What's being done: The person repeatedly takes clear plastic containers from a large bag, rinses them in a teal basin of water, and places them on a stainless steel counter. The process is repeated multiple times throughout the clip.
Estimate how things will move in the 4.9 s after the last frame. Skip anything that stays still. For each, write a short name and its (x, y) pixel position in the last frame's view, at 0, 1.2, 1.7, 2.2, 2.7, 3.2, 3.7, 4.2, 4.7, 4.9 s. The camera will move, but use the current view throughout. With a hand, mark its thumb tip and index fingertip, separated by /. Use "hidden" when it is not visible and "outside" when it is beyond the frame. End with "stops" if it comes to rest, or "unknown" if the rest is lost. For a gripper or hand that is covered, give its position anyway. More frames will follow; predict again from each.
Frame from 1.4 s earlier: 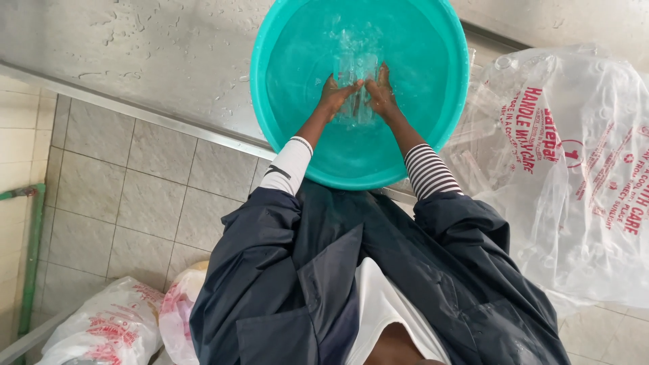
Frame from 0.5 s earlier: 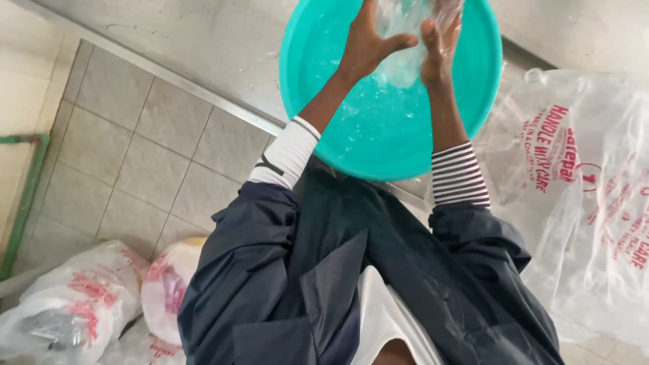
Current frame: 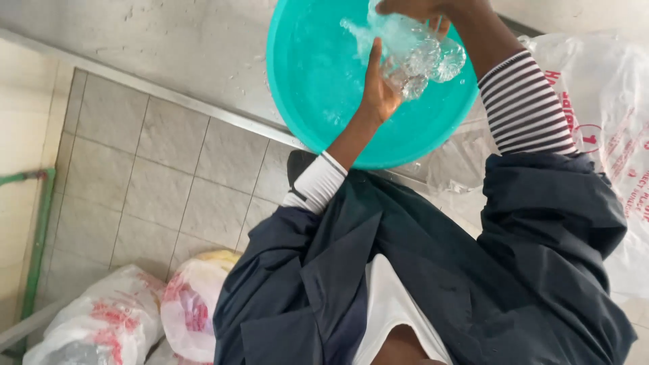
bunch of clear plastic bottles: (411, 53) (234, 25) outside hidden hidden hidden hidden hidden hidden hidden
bunch of clear plastic bottles: hidden hidden hidden hidden hidden hidden hidden hidden (592, 120) outside
left hand: (375, 46)/(405, 44) (222, 47)/(261, 14) outside outside outside (437, 163)/(446, 160) (398, 162)/(396, 156) (398, 150)/(387, 156) (436, 152)/(390, 143) (444, 174)/(402, 160)
right hand: (377, 19)/(412, 22) (204, 22)/outside outside (335, 66)/(343, 69) (404, 150)/(407, 145) (517, 180)/(514, 171) (467, 123)/(461, 119) (454, 104)/(475, 93) (637, 110)/(643, 103) outside

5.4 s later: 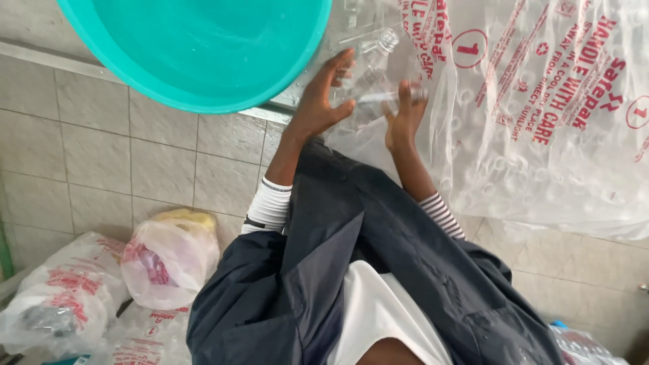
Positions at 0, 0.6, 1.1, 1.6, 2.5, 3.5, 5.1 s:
bunch of clear plastic bottles: (363, 81) (366, 109) (348, 107) (343, 107) outside outside outside
left hand: (354, 102)/(350, 52) (380, 105)/(391, 84) (370, 99)/(352, 74) (351, 100)/(329, 82) outside outside outside
right hand: (405, 82)/(412, 83) (402, 114)/(400, 110) (376, 101)/(380, 118) (381, 82)/(365, 86) outside outside outside

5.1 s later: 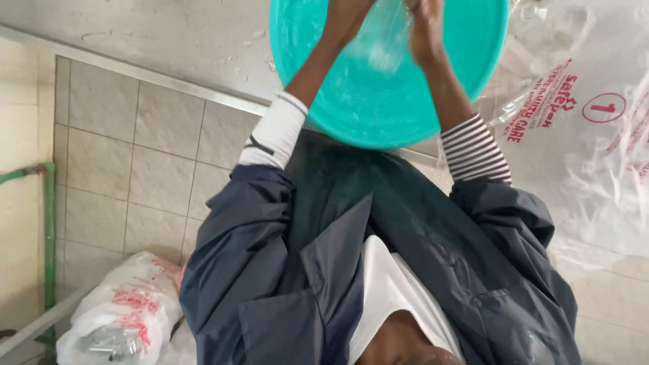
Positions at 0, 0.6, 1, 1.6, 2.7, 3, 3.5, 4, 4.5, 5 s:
bunch of clear plastic bottles: (383, 28) (377, 38) (372, 39) outside (377, 5) outside outside outside outside outside
left hand: outside (385, 25)/(352, 10) (378, 26)/(344, 15) outside unknown
right hand: (402, 3)/outside (389, 25)/(397, 17) (382, 36)/(382, 27) outside outside (435, 21)/outside (355, 18)/(390, 2) outside outside outside

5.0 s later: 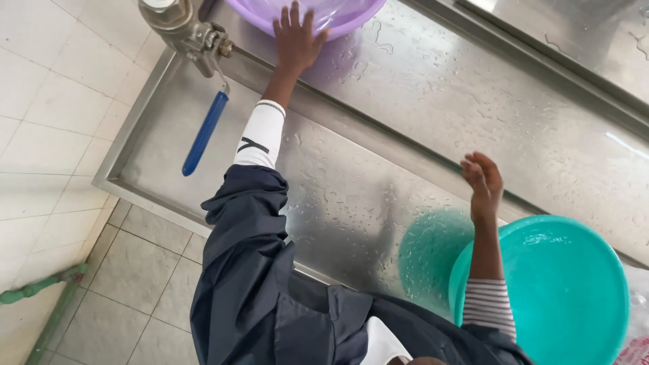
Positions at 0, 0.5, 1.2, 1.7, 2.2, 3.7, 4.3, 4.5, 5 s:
clear plastic bottle: hidden hidden hidden hidden hidden outside (491, 288) stops
clear plastic bottle: hidden hidden hidden hidden hidden outside (528, 314) stops
clear plastic bottle: hidden hidden hidden hidden hidden outside (625, 302) stops
right hand: (475, 165)/(475, 154) (550, 337)/(544, 325) (594, 353)/(596, 344) (594, 364)/outside outside outside outside (630, 313)/(625, 308) (611, 301)/(612, 308)

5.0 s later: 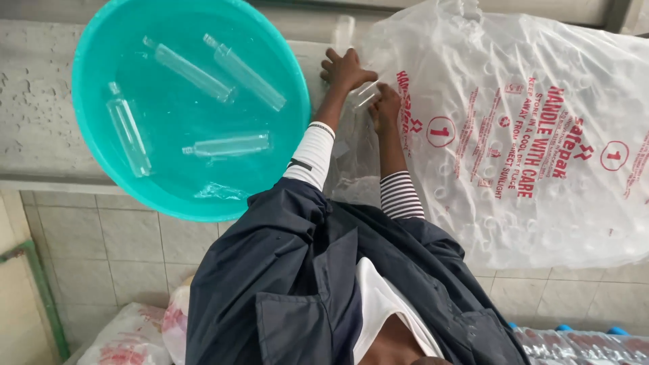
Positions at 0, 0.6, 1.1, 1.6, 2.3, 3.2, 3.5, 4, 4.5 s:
bunch of clear plastic bottles: (360, 86) (293, 127) (215, 112) (188, 83) (227, 78) (180, 74) (186, 56) (225, 90) (230, 90)
left hand: (374, 76)/(351, 61) (266, 146)/(277, 125) (132, 150)/(196, 157) (215, 102)/(181, 62) (190, 95)/(187, 66) (156, 61)/(170, 50) (169, 54)/(183, 42) (222, 69)/(213, 62) (216, 79)/(209, 75)
right hand: (378, 85)/(379, 93) (340, 142)/(307, 121) (230, 157)/(226, 114) (183, 127)/(200, 97) (229, 116)/(232, 93) (159, 54)/(200, 38) (165, 43)/(208, 15) (223, 69)/(249, 63) (238, 77)/(261, 63)

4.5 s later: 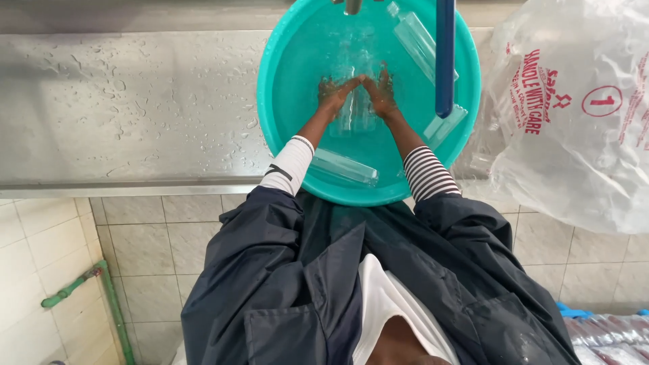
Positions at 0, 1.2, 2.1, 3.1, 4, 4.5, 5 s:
bunch of clear plastic bottles: (356, 91) (363, 57) (338, 68) (363, 66) (165, 71) (96, 98) (24, 12)
left hand: (358, 80)/(333, 80) (371, 63)/(325, 23) (344, 59)/(314, 57) (298, 55)/(357, 56) (132, 83)/(146, 51) (70, 113)/(78, 94) (150, 36)/(134, 7)
right hand: (366, 78)/(381, 64) (381, 66)/(401, 14) (341, 49)/(359, 44) (311, 28)/(368, 43) (127, 89)/(132, 9) (213, 54)/(218, 30) (368, 94)/(369, 89)

